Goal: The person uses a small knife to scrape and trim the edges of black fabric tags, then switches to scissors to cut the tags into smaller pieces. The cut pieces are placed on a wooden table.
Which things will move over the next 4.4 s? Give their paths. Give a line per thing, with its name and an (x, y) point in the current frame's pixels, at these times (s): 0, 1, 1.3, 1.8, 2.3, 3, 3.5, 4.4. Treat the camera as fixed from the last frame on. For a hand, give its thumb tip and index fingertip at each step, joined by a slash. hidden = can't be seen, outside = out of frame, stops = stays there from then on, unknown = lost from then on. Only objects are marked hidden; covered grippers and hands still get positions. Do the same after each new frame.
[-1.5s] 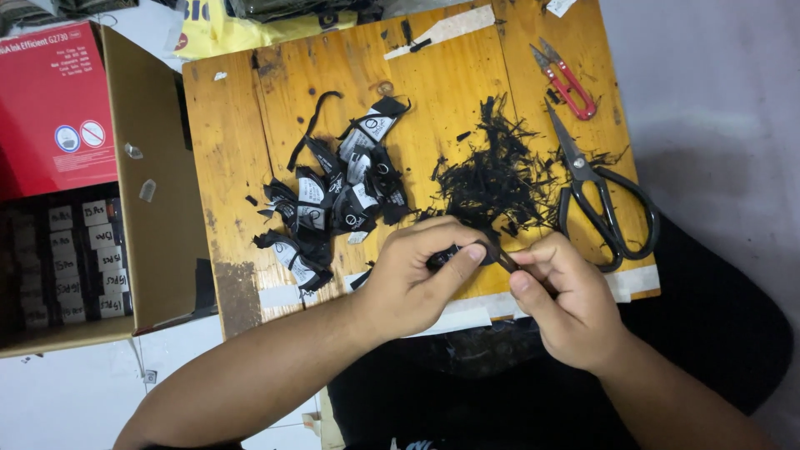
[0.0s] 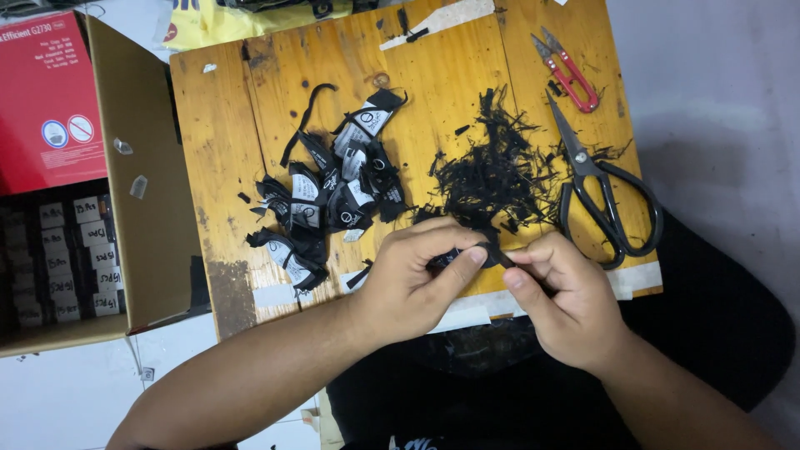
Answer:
black fabric tag with white label: (462, 254) (475, 245) (473, 248) (468, 249) (464, 252) (452, 236) (445, 229) (442, 225)
small dark metal snips: (510, 264) hidden hidden (556, 258) (551, 248) (505, 252) (503, 250) (506, 263)
left hand: (483, 250)/(493, 249) (481, 255)/(478, 220) (481, 256)/(482, 241) (476, 253)/(470, 255) (485, 259)/(490, 246) (473, 236)/(473, 243) (463, 233)/(465, 232) (462, 231)/(468, 227)
right hand: (511, 276)/(511, 269) outside (731, 428)/(669, 427) (492, 265)/(504, 253) (498, 255)/(497, 245) (510, 262)/(480, 262) (511, 268)/(479, 251) (514, 274)/(493, 260)

